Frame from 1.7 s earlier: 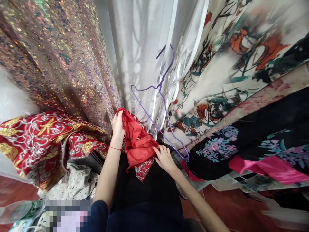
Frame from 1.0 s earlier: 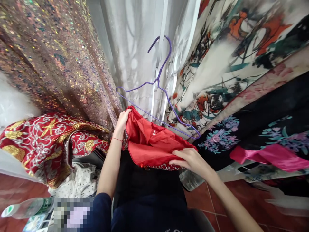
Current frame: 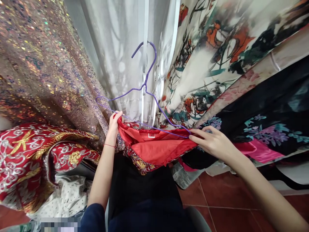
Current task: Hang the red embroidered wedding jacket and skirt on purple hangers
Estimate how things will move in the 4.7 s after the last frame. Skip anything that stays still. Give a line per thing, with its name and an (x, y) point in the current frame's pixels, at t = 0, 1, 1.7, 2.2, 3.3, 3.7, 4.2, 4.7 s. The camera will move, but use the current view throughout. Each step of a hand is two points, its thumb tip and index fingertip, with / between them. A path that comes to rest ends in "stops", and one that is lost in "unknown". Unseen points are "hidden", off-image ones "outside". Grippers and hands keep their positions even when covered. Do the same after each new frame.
red embroidered skirt: (154, 148) (148, 143) (147, 142) (140, 139) (142, 136) (143, 136) (145, 136) (146, 139)
purple wire hanger: (145, 86) (150, 88) stops
left hand: (122, 112)/(119, 116) (127, 131)/(123, 133) (112, 127)/(112, 129) (85, 109)/(84, 116) (99, 109)/(109, 120) (113, 119)/(111, 113) (119, 118)/(102, 108) (112, 116)/(103, 109)
right hand: (195, 138)/(189, 139) (165, 107)/(162, 102) (164, 109)/(165, 111) (169, 110)/(169, 112) (145, 119)/(141, 123) (127, 107)/(123, 110) (124, 110)/(123, 110) (118, 117)/(117, 122)

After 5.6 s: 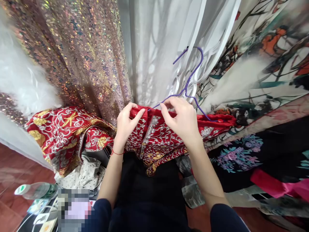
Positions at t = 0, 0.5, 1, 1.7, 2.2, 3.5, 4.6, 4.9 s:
red embroidered skirt: (165, 137) (165, 135) (163, 135) (168, 131) (172, 130) (174, 133) (170, 130) (169, 131)
left hand: (143, 110)/(138, 110) (133, 99)/(130, 102) (148, 107)/(146, 106) (150, 112)/(147, 110) (151, 114)/(148, 111) (152, 116)/(148, 115) (142, 148)/(141, 147) (140, 147)/(143, 149)
right hand: (161, 105)/(162, 109) (157, 103)/(151, 104) (158, 120)/(155, 118) (140, 140)/(140, 142) (143, 140)/(143, 142) (147, 140)/(146, 144) (142, 145)/(142, 148) (140, 144)/(139, 148)

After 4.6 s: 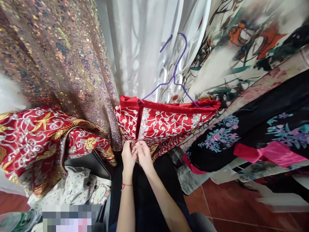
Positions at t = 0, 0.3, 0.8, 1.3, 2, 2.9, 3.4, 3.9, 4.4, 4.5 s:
red embroidered skirt: (162, 124) (161, 125) (163, 125) (163, 126) (158, 131) (157, 132) (155, 130) (159, 129) (160, 127) (161, 127)
left hand: (136, 147)/(135, 147) (134, 146)/(136, 148) (138, 146)/(139, 147) (138, 140)/(136, 142) (125, 101)/(125, 106) (129, 97)/(130, 106) (137, 97)/(137, 95) (131, 141)/(129, 142) (136, 148)/(135, 147) (132, 149)/(132, 146)
right hand: (136, 142)/(136, 146) (133, 141)/(132, 147) (135, 117)/(133, 122) (137, 114)/(136, 120) (204, 102)/(206, 101) (199, 100)/(199, 98) (187, 107)/(188, 103) (185, 127)/(183, 122) (139, 136)/(137, 136) (141, 136)/(140, 136)

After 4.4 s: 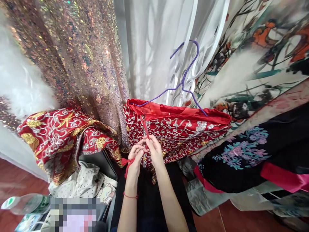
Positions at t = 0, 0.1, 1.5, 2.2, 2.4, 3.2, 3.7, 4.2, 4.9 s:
left hand: (143, 151)/(142, 150) (138, 152)/(139, 148) (137, 143)/(140, 142) (141, 137)/(138, 134) (137, 140)/(140, 141) (143, 143)/(140, 138) (137, 142)/(138, 146) (139, 145)/(140, 149) (134, 132)/(133, 127)
right hand: (146, 139)/(144, 139) (148, 140)/(148, 140) (143, 140)/(139, 146) (145, 141)/(141, 143) (145, 142)/(139, 143) (150, 141)/(147, 142) (150, 143)/(151, 153) (150, 144)/(149, 149) (154, 130)/(154, 131)

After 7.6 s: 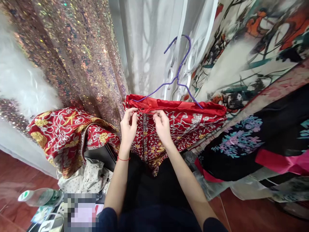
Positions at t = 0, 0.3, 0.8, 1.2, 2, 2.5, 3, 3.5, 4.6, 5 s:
left hand: (137, 115)/(140, 114) (134, 113)/(136, 112) (148, 126)/(146, 123) (138, 115)/(139, 118) (132, 110)/(131, 109) (141, 113)/(140, 111) (138, 117)/(138, 116) (141, 119)/(138, 115) (132, 107)/(133, 100) (131, 103)/(133, 102)
right hand: (154, 114)/(150, 115) (147, 120)/(145, 121) (145, 120)/(140, 120) (148, 116)/(147, 117) (163, 109)/(161, 109) (143, 109)/(140, 105) (144, 111)/(141, 110) (148, 111)/(146, 109) (181, 110)/(182, 106) (210, 110)/(208, 107)

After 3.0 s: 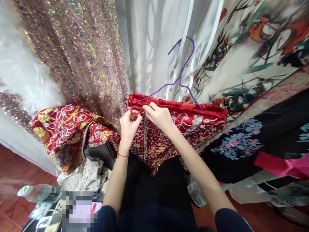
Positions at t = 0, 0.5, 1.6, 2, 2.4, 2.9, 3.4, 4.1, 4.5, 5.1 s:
red embroidered skirt: (167, 132) (168, 133) (168, 130) (165, 129) (166, 130) (167, 127) (167, 130) (173, 130) stops
red and gold embroidered jacket: (71, 132) (71, 132) (71, 132) (71, 132) (71, 132) (71, 132) (71, 132) (71, 132) (79, 136) (62, 138)
left hand: (139, 116)/(139, 115) (142, 118)/(140, 114) (134, 106)/(136, 99) (133, 102)/(135, 101) (133, 102)/(135, 102) (134, 104)/(135, 103) (133, 106)/(135, 104) (119, 151)/(122, 150) (99, 150)/(99, 148) (86, 144)/(86, 141)
right hand: (146, 110)/(143, 109) (150, 110)/(148, 108) (183, 110)/(183, 107) (211, 111)/(210, 109) (208, 104)/(203, 110) (206, 106)/(205, 113) (208, 108)/(204, 113) (131, 124)/(127, 112) (82, 153)/(62, 152) (61, 142)/(49, 137)

